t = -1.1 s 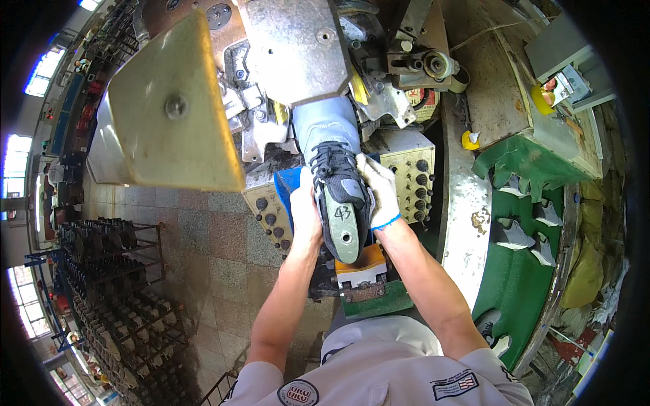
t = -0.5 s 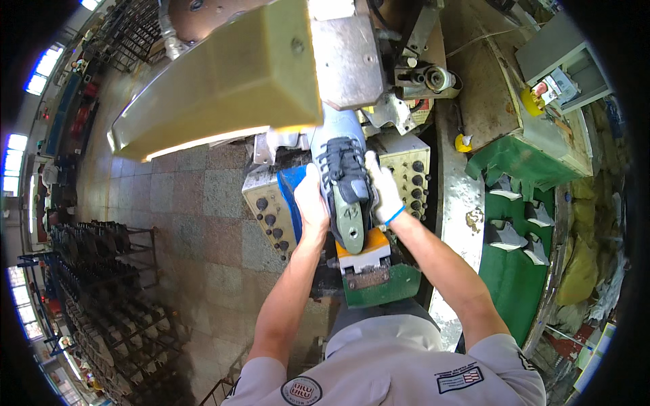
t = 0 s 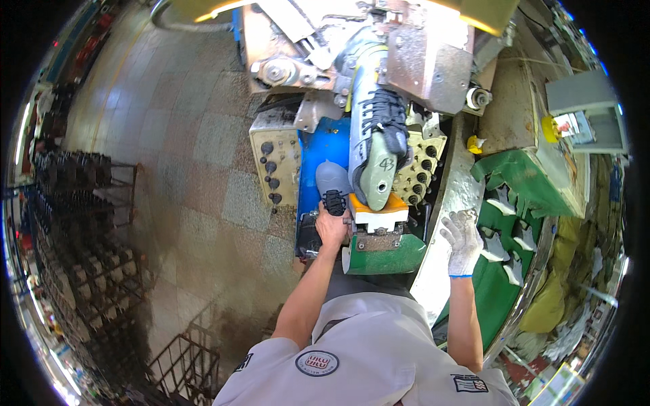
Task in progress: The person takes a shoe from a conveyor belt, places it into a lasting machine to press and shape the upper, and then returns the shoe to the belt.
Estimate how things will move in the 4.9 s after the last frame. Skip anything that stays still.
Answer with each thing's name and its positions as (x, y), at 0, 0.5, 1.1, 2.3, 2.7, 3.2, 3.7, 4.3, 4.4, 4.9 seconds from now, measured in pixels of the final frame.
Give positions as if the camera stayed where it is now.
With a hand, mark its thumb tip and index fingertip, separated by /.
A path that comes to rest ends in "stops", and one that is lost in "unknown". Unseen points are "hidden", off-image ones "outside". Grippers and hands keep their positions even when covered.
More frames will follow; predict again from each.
gray shoe with black laces: (333, 189) (294, 229) (458, 264) (463, 305) (485, 322) stops
gray shoe on green last: (493, 247) (493, 247) (493, 247) (493, 247) (486, 252) (471, 221) (395, 136) (379, 118) stops
left hand: (346, 211)/(322, 203) (298, 263)/(286, 238) (504, 265)/(492, 239) (473, 237)/(460, 237) (446, 247)/(439, 247) (463, 189)/(454, 185) (343, 125)/(333, 106) (344, 107)/(361, 116) (343, 108)/(361, 118) (344, 117)/(366, 119)
right hand: (472, 222)/(462, 212) (399, 280)/(412, 217) (468, 291)/(501, 262) (482, 309)/(486, 309) (483, 253)/(482, 256) (455, 218)/(447, 209) (410, 135)/(399, 119) (396, 117)/(380, 108) (394, 119)/(377, 113) (399, 114)/(388, 121)

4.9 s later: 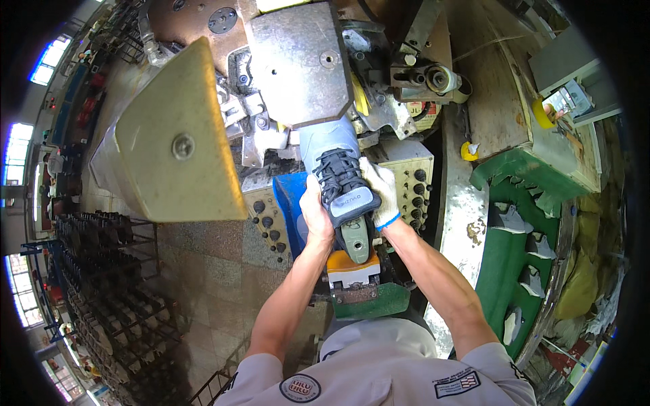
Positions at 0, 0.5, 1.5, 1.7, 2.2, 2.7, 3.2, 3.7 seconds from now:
gray shoe on green last marked 43: hidden (318, 231) (423, 290) (465, 290) (474, 320) (466, 333) (466, 333) hidden
gray shoe on green last: (338, 181) (335, 203) (335, 203) (335, 203) (335, 203) (335, 203) (335, 203) hidden
gray shoe on green last: (531, 281) (531, 281) (531, 281) (531, 281) (531, 281) (524, 289) (487, 262) (359, 208)
left hand: (308, 179)/(332, 172) (329, 249)/(310, 245) (414, 279)/(413, 264) (491, 276)/(488, 269) (508, 287)/(499, 287) (448, 287)/(440, 289) (485, 231)/(479, 225) (316, 191)/(310, 176)
right hand: (362, 161)/(353, 171) (458, 233)/(447, 221) (476, 275)/(457, 259) (514, 293)/(507, 268) (514, 310)/(509, 299) (525, 287)/(523, 289) (491, 266)/(483, 255) (392, 200)/(383, 181)

